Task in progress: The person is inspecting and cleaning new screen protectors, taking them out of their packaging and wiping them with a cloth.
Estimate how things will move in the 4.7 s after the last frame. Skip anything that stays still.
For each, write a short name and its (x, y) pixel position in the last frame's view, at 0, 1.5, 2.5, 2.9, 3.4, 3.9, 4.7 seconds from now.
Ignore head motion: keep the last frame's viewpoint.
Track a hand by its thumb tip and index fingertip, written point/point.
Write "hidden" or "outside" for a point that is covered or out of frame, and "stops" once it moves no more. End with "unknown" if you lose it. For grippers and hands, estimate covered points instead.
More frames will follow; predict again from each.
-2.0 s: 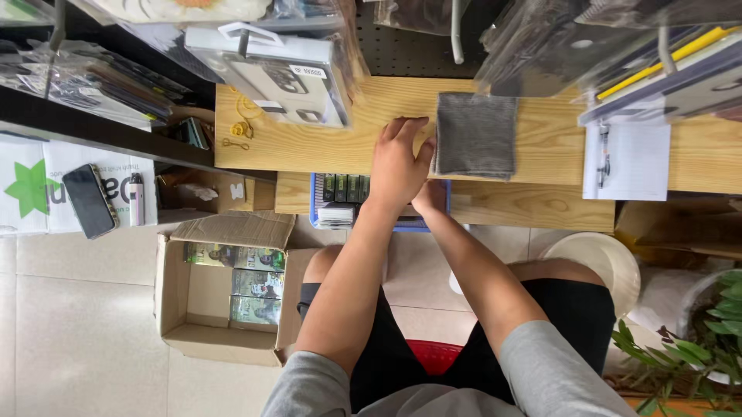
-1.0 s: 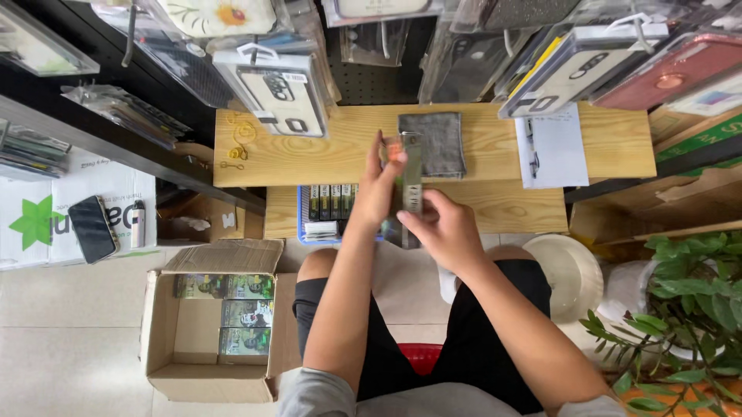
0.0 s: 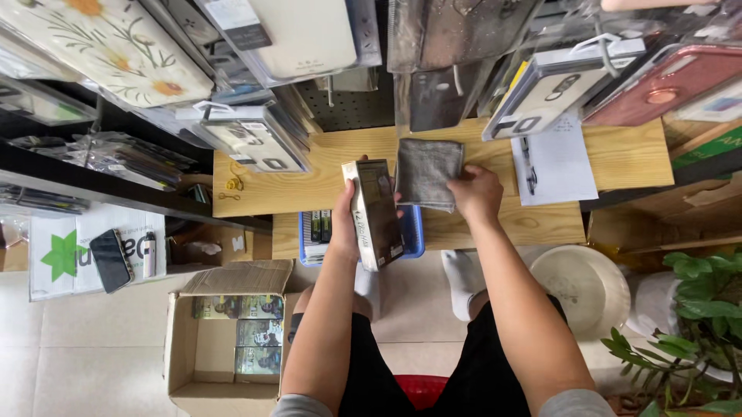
shiny green screen protector box: (374, 214) (373, 209) (374, 211) (377, 212) (383, 235) (368, 207) (393, 241)
gray cleaning cloth: (429, 174) (438, 190) (385, 208) (391, 214) (392, 195) (374, 237) (418, 190)
left hand: (349, 178)/(385, 174) (343, 171)/(388, 166) (361, 194)/(370, 155) (369, 205)/(381, 158) (361, 200)/(383, 158) (335, 188)/(360, 154) (386, 197)/(405, 218)
right hand: (448, 181)/(460, 169) (442, 190)/(447, 191) (391, 227)/(382, 189) (393, 248)/(385, 211) (361, 246)/(384, 183) (350, 285)/(345, 244) (429, 196)/(420, 163)

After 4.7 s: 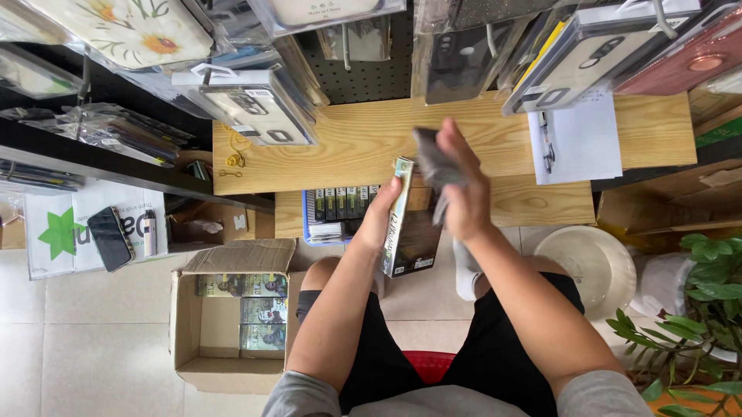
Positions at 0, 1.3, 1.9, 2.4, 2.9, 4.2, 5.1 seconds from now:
shiny green screen protector box: (410, 220) (428, 215) (379, 179) (418, 223) (406, 196) (401, 205) (385, 207)
gray cleaning cloth: (436, 166) (470, 158) (397, 231) (425, 168) (442, 185) (444, 161) (438, 182)
black and silver pen: (546, 142) (546, 142) (546, 142) (546, 142) (546, 142) (547, 128) (580, 135)
left hand: (404, 173)/(422, 195) (414, 175)/(431, 153) (345, 139)/(351, 127) (409, 165)/(415, 147) (402, 160)/(391, 140) (379, 169)/(403, 137) (350, 171)/(403, 134)
right hand: (448, 172)/(439, 136) (489, 157)/(473, 119) (413, 282)/(382, 230) (436, 196)/(417, 161) (453, 175)/(439, 178) (543, 148)/(546, 144) (450, 160)/(436, 160)

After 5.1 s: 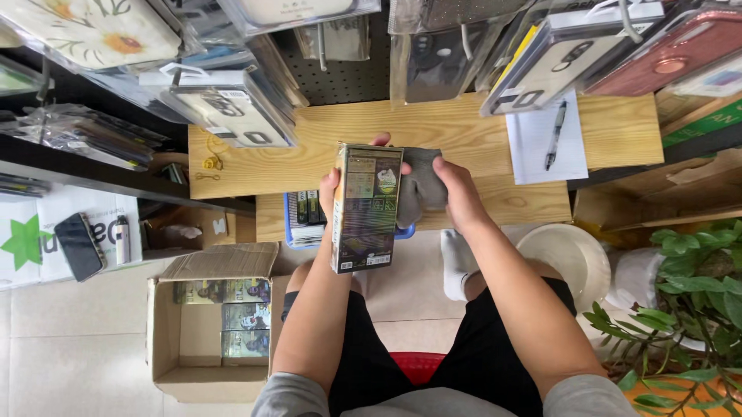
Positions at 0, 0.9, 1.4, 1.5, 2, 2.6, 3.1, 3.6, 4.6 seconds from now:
shiny green screen protector box: (368, 208) (362, 173) (400, 209) (407, 207) (374, 173) (410, 208) (392, 177) (371, 169) (399, 220)
gray cleaning cloth: (421, 183) (367, 213) (417, 151) (424, 152) (438, 176) (440, 152) (431, 194) (378, 223) (431, 193)
left hand: (332, 173)/(385, 135) (329, 150)/(382, 150) (388, 165)/(401, 151) (392, 167)/(403, 160) (351, 149)/(356, 154) (399, 175)/(408, 162) (371, 159)/(370, 147) (338, 154)/(386, 140) (413, 238)/(421, 169)
right hand: (432, 161)/(418, 161) (367, 269)/(365, 236) (410, 190)/(400, 159) (425, 180)/(414, 151) (463, 202)/(445, 178) (456, 197)/(437, 161) (438, 192)/(413, 197) (387, 284)/(354, 248) (452, 255)/(416, 220)

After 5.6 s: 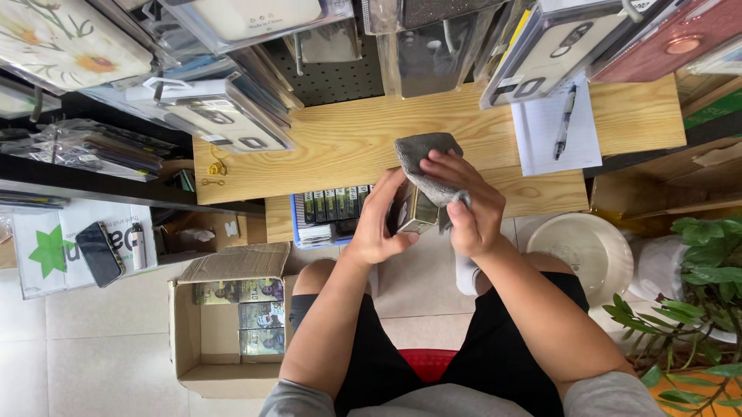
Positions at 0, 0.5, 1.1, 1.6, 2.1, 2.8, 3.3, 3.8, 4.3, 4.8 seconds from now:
shiny green screen protector box: (415, 206) (389, 191) (355, 169) (349, 168) (363, 165) (381, 191) (401, 194) (381, 186) (381, 186) (396, 187)
gray cleaning cloth: (430, 166) (456, 167) (406, 173) (403, 163) (420, 181) (408, 173) (454, 156) (462, 143) (451, 143) (458, 131)
left hand: (416, 237)/(414, 166) (391, 165)/(376, 148) (331, 163)/(346, 174) (328, 163)/(325, 171) (319, 152)/(335, 136) (352, 170)/(350, 126) (369, 181)/(365, 137) (352, 174)/(344, 141) (351, 174)/(341, 141) (370, 174)/(366, 138)
right hand: (455, 204)/(426, 177) (495, 153)/(470, 158) (395, 209)/(386, 178) (399, 203)/(397, 170) (435, 169)/(421, 186) (416, 207)/(402, 176) (484, 134)/(469, 133) (478, 126)/(482, 120) (465, 123)/(469, 124) (429, 152)/(425, 138)

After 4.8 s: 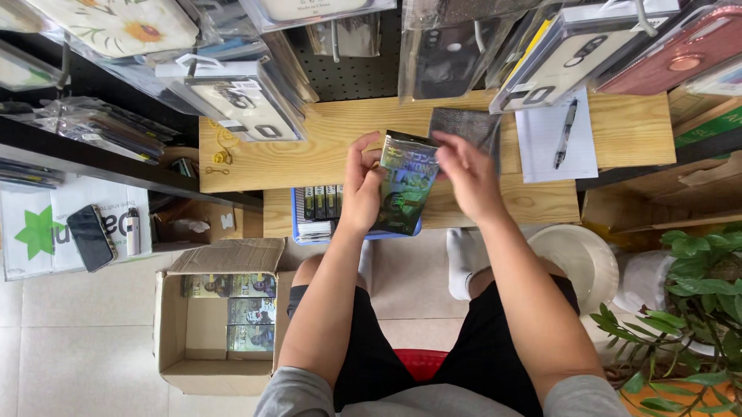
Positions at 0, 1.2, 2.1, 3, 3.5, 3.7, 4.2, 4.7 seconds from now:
shiny green screen protector box: (405, 184) (421, 170) (433, 175) (420, 161) (417, 172) (418, 172) (418, 170) (405, 176)
left hand: (380, 171)/(379, 135) (421, 203)/(406, 135) (434, 211)/(421, 154) (418, 185)/(390, 138) (428, 183)/(389, 162) (430, 183)/(390, 161) (431, 182)/(394, 160) (407, 198)/(396, 135)
right hand: (440, 152)/(436, 138) (437, 174)/(436, 158) (472, 162)/(440, 151) (435, 176)/(437, 175) (424, 190)/(422, 178) (424, 188)/(418, 183) (423, 184)/(429, 175) (476, 158)/(476, 161)

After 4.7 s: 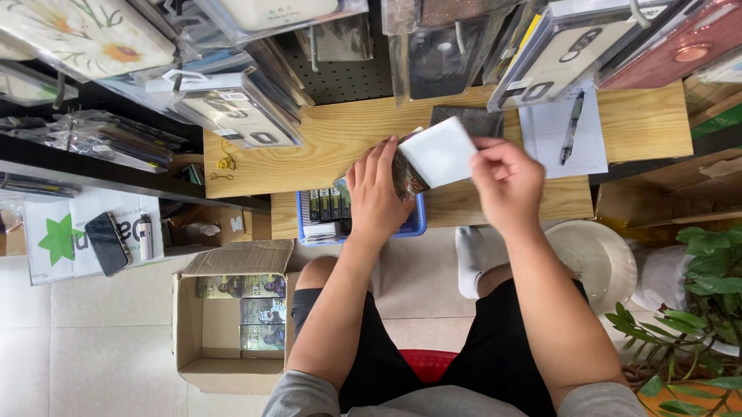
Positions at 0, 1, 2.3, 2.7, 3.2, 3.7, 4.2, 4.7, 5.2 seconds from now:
shiny green screen protector box: (400, 180) (274, 189) (269, 181) stops
white-sleeved screen protector: (438, 153) (408, 170) (363, 147) (334, 145) (325, 141) (328, 141) (356, 148) (384, 162) (400, 165)
left hand: (406, 200)/(392, 137) (329, 161)/(301, 149) (390, 184)/(343, 141) (357, 172)/(324, 144) (348, 166)/(318, 144) (348, 167)/(311, 139) (380, 180)/(332, 147) (411, 194)/(348, 148) (415, 217)/(356, 163)
right hand: (473, 158)/(474, 161) (448, 142)/(451, 145) (379, 167)/(377, 163) (386, 176)/(381, 167) (386, 200)/(383, 191) (385, 209)/(380, 196) (394, 203)/(390, 192) (407, 236)/(410, 215) (407, 209)/(402, 221)

